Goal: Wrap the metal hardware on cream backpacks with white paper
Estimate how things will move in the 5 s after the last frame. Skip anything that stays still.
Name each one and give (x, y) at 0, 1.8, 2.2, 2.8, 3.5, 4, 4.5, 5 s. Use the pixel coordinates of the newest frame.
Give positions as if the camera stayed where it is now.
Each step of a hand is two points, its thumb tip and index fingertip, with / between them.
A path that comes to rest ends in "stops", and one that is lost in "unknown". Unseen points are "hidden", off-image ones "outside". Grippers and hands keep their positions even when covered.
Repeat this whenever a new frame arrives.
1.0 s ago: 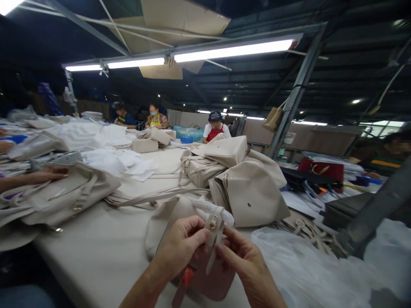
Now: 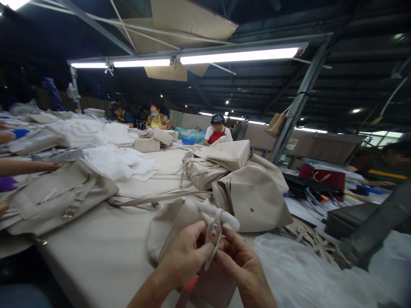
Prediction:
cream backpack: (191, 241) (196, 242) (201, 242) (200, 237) (200, 238) (199, 238) (196, 241) (190, 240)
white paper sheet: hidden hidden outside outside outside outside (233, 302) (209, 283)
left hand: (217, 247)/(219, 245) (221, 236)/(220, 242) (223, 239)/(224, 247) (220, 265)/(225, 269) (217, 270)/(221, 270) (225, 284)/(218, 290) (225, 281)/(210, 288) (213, 272)/(205, 285)

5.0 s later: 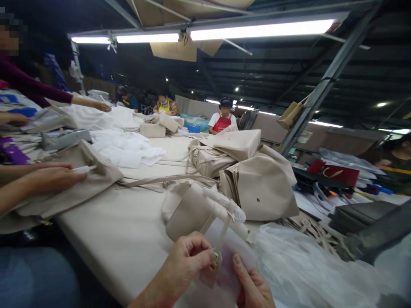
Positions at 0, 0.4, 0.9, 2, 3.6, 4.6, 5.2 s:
white paper sheet: (225, 265) (221, 263) (214, 264) (208, 251) (252, 258) (257, 262) (236, 258)
left hand: (223, 253)/(213, 264) (217, 249)/(203, 249) (217, 263)/(207, 249) (203, 253)/(193, 258) (240, 237)/(232, 246) (252, 225)/(240, 230) (233, 236)/(234, 239)
right hand: (232, 255)/(222, 251) (227, 254)/(217, 248) (217, 236)/(211, 231) (218, 227)/(219, 214) unknown

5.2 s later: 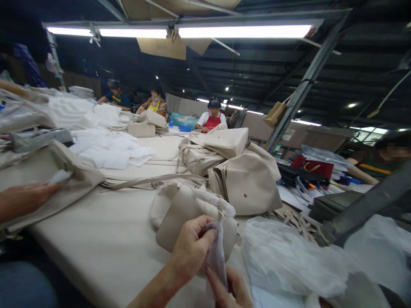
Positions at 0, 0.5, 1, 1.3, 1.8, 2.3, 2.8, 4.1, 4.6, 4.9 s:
white paper sheet: (216, 255) (216, 266) (207, 251) (209, 242) (211, 241) (202, 257) (204, 255) (204, 252) (207, 246) (206, 244)
left hand: (219, 233)/(221, 237) (221, 233)/(213, 234) (208, 224)/(207, 231) (209, 229)/(215, 229) (210, 230)/(216, 234) (212, 224)/(206, 224) (216, 230)/(211, 238) (214, 228)/(211, 234) (219, 228)/(213, 232) (214, 226)/(214, 237)

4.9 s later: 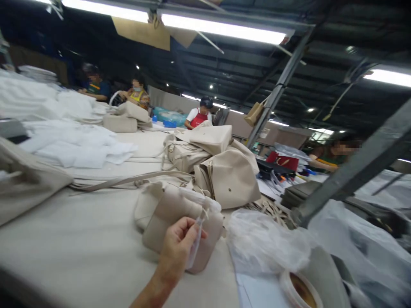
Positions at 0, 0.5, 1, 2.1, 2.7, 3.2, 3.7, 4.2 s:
cream backpack: (181, 224) (174, 225) (174, 225) (175, 226) (173, 228) (175, 227) (182, 234) (167, 204)
white paper sheet: (195, 244) (192, 240) (191, 241) (184, 261) (176, 270) (179, 266) (192, 253) (192, 172)
left hand: (202, 224)/(202, 235) (197, 232)/(201, 241) (195, 238)/(199, 227) (191, 231)/(182, 231) (190, 231)/(183, 234) (190, 235)/(187, 237) unknown

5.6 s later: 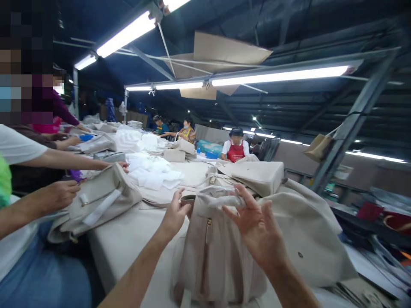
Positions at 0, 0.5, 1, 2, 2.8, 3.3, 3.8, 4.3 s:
cream backpack: (218, 250) (226, 256) (221, 251) (215, 243) (217, 244) (216, 250) (213, 253) (214, 253)
small white paper piece: hidden hidden hidden outside outside (242, 270) (215, 264) (200, 271)
left hand: (189, 201)/(188, 191) (207, 235)/(203, 235) unknown
right hand: (268, 195)/(238, 183) (271, 206)/(235, 189) (267, 229)/(248, 211) outside outside (250, 275)/(250, 268) (222, 264)/(216, 264) (201, 262)/(203, 279)

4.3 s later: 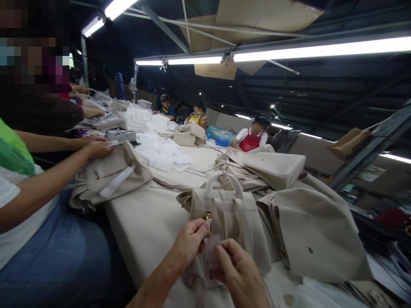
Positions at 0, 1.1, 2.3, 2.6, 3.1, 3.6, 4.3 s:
small white paper piece: (213, 252) (205, 226) (206, 222) (203, 221) (202, 221) (202, 219) (204, 217)
left hand: (213, 222)/(207, 237) (211, 220)/(203, 221) (207, 219)/(201, 225) (208, 219)/(199, 225) (204, 217)/(200, 226) (200, 218)/(200, 226) (200, 220)/(204, 229)
right hand: (214, 244)/(215, 258) (207, 223)/(202, 228) (207, 219)/(202, 222) (204, 216)/(202, 224) (204, 214)/(202, 224) (202, 213)/(202, 222) (205, 210)/(206, 223)

